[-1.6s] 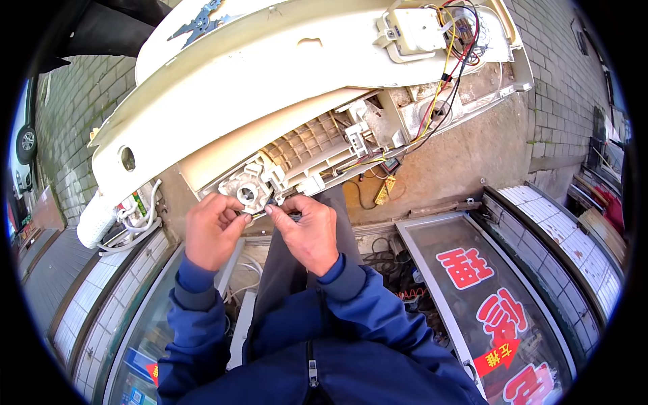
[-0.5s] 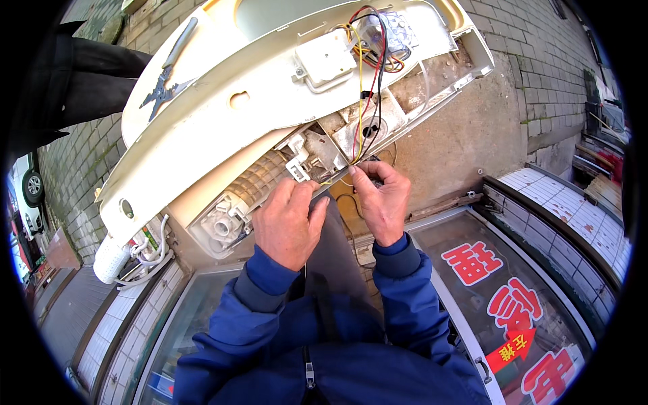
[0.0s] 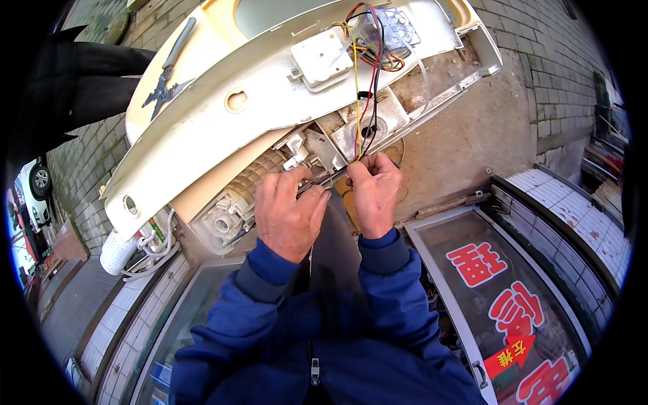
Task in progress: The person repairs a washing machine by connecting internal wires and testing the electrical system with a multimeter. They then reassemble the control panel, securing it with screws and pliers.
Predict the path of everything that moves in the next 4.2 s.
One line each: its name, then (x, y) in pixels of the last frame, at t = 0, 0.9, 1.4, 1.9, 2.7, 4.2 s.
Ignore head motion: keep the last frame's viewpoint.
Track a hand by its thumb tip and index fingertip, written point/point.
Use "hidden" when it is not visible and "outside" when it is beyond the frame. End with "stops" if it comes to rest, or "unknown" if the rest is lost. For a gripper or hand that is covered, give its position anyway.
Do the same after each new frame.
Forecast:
cream washing machine control panel: (251, 106) (251, 106) (251, 106) (251, 106) (279, 106) (282, 97)
red, yellow and black wire harness: (360, 152) (360, 151) (370, 145) (364, 136) stops
thin clear plastic tube: (426, 81) (426, 81) (426, 81) (426, 81) (417, 65) hidden
left hand: (320, 196)/(318, 190) (328, 185)/(321, 188) (329, 184)/(320, 186) (262, 222)/(255, 214) (120, 209)/(111, 210) (105, 213)/(122, 203)
right hand: (353, 166)/(354, 171) (357, 164)/(365, 162) (365, 161)/(370, 162) (409, 150)/(408, 155) (418, 74)/(423, 72) (493, 7)/(483, 6)

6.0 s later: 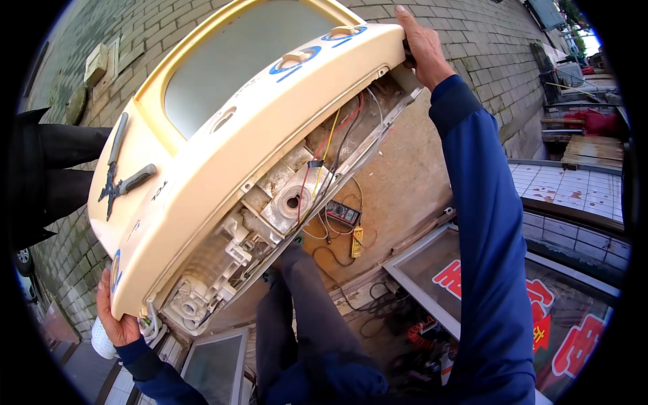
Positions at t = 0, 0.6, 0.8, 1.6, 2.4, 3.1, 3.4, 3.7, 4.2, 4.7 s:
cream washing machine control panel: (235, 137) (226, 140) (223, 137) (231, 137) (241, 161) (240, 166) (239, 167) (241, 167) (248, 118) (211, 71)
red, yellow and black wire harness: (317, 167) (317, 167) (328, 163) (343, 160) (340, 166) (344, 161) stops
roll of black electrical tape: (408, 53) hidden hidden hidden hidden (375, 178) hidden hidden hidden hidden
left hand: (98, 283)/(105, 268) (101, 292)/(106, 275) (101, 291)/(106, 274) (114, 294)/(118, 278) (125, 302)/(129, 289) (128, 300)/(131, 287) (130, 298)/(130, 285) (164, 306)/(117, 282) (193, 274)/(168, 199) (170, 286)/(148, 223)
right hand: (399, 15)/(400, 31) (304, 186)/(338, 169) (320, 171)/(336, 174) (336, 166)/(338, 173) (340, 173)/(350, 172) (352, 166)/(356, 168) (385, 133)/(377, 138) (372, 112)/(366, 112) (368, 112)/(360, 111) (367, 112)/(362, 101)

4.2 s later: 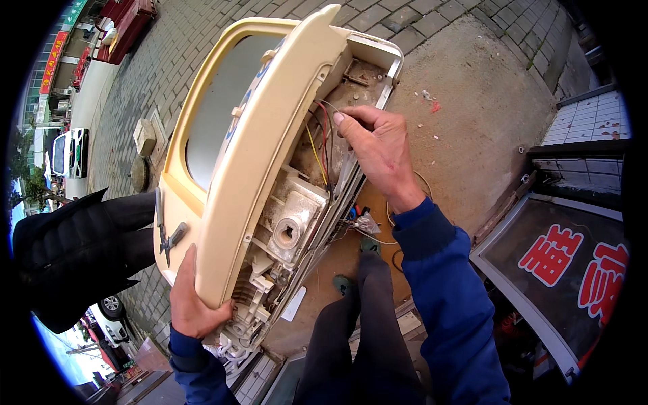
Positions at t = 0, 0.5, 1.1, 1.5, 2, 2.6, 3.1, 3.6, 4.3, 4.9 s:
cream washing machine control panel: (246, 162) (188, 136) (191, 140) (212, 150) (224, 158) (225, 159) (235, 161) (243, 175) (261, 192) (279, 199)
thin clear plastic tube: (332, 108) (327, 103) (328, 115) (330, 124) (325, 132) (328, 129) (351, 133) (349, 135) (356, 129) hidden
left hand: (227, 301)/(195, 246) (204, 310)/(189, 265) (204, 309)/(188, 263) (208, 307)/(193, 257) (210, 307)/(195, 253) (212, 306)/(195, 250) (232, 302)/(201, 248) (239, 301)/(198, 258) (245, 301)/(202, 263) (247, 303)/(212, 256)
right hand: (341, 118)/(339, 118) (336, 119)/(332, 109) (342, 131)/(335, 120) (345, 140)/(336, 129) (339, 151)/(334, 137) (331, 150)/(338, 146) (369, 152)/(369, 147) (359, 153)/(361, 153) (379, 143)/(375, 141) (377, 132)/(373, 134)

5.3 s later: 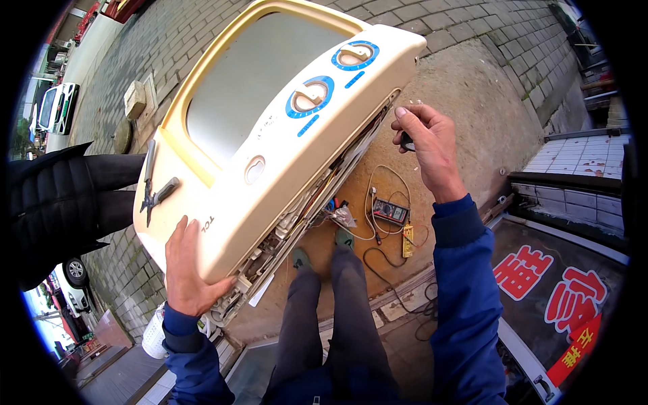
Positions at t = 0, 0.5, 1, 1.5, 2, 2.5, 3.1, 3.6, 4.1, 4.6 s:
cream washing machine control panel: (271, 177) (280, 173) (302, 166) (300, 168) (297, 167) (311, 158) (311, 158) hidden hidden hidden
roll of black electrical tape: (407, 142) (376, 195) (355, 189) (357, 191) (362, 193) (349, 319) (329, 331) (366, 258) (347, 247) (346, 245)
left hand: (227, 280)/(193, 221) (173, 297)/(157, 279) (170, 300)/(169, 284) (171, 301)/(170, 288) (194, 332)/(193, 322) (318, 351)/(309, 338) (332, 340)/(327, 321) (319, 289)/(318, 279) (314, 265)/(316, 255) (306, 267)/(308, 254)
right hand: (400, 111)/(396, 116) (368, 169)/(369, 174) (345, 155)/(346, 163) (347, 163)/(352, 169) (352, 162)/(362, 174) (348, 306)/(340, 309) (333, 325)/(325, 322) (361, 264)/(368, 256) (347, 252)/(349, 244) (335, 249)/(338, 244)

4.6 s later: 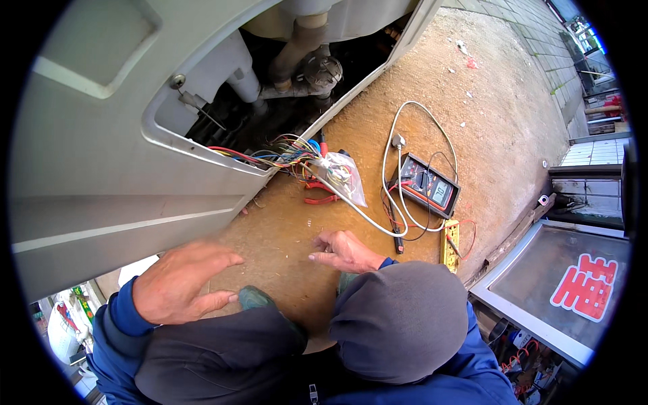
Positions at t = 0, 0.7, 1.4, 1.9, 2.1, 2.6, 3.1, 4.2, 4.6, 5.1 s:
roll of black electrical tape: (336, 251) (332, 247) (332, 247) (332, 247) (332, 247) (332, 247) (332, 247) (332, 246) (311, 252) (298, 282)
wire bundle wrapped in a plastic bag: (340, 176) (340, 176) (342, 175) (362, 137) (353, 127) (348, 131) (345, 134) (342, 176) stops
blue capacitor with wires: (313, 147) (313, 147) (313, 147) (313, 147) (313, 147) (313, 147) (299, 218) (277, 203) stops
black cylindrical capacitor: (344, 155) (344, 155) (344, 155) (344, 155) (344, 155) (344, 155) (289, 233) (284, 235) (277, 237) (269, 239)
yellow wire lead: hidden hidden hidden hidden hidden (306, 158) (282, 182) (285, 196) (273, 194) (274, 185)
left hand: (229, 299)/(237, 260) (244, 281)/(252, 249) (309, 196)/(299, 188) (301, 199)/(293, 185) (309, 193)/(298, 175) (326, 168)/(321, 159) (286, 199)/(290, 209) (283, 222)/(285, 218) (262, 211)/(265, 214) (265, 204)/(270, 206)
right hand: (313, 256)/(320, 247) (396, 229)/(407, 214) (347, 194)/(356, 169) (373, 154)/(370, 123) (369, 144)/(360, 113) (363, 146)/(355, 115) (358, 147)/(355, 119) (341, 255)/(338, 238) (317, 261)/(318, 242) (307, 291)/(300, 270)

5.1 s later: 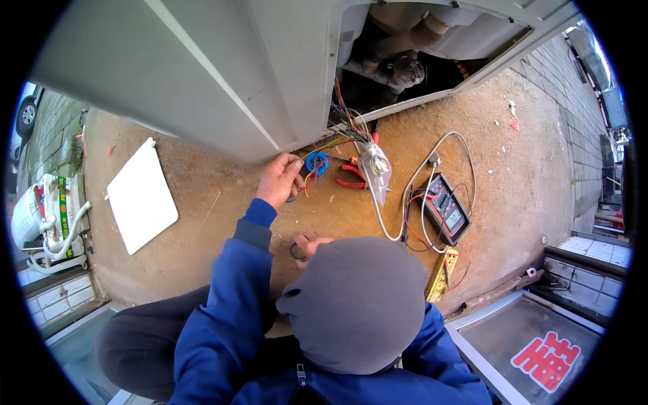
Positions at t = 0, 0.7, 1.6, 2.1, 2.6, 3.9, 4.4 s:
blue capacitor with wires: (317, 163) (317, 163) (334, 169) (343, 176) (365, 171) stops
black cylindrical capacitor: (291, 196) hidden (298, 190) (304, 192) (311, 189) stops
red-handled pliers: (354, 178) (354, 178) (358, 166) (361, 159) (390, 192) (397, 184) (397, 184)
test probe with red lead: (447, 273) (447, 273) (447, 273) (447, 273) (447, 273) (449, 271) (490, 256)
left hand: (303, 162)/(305, 166) (308, 174)/(309, 174) (303, 161)/(305, 166) (304, 161)/(307, 166) (315, 170)/(313, 168) (296, 157)/(292, 156) (297, 158)/(294, 156)
right hand: (302, 263)/(303, 240) (298, 258)/(296, 241) (331, 182)/(337, 158) (344, 186)/(355, 165) (354, 199)/(376, 173) (450, 274)/(455, 272) (484, 255)/(493, 247)

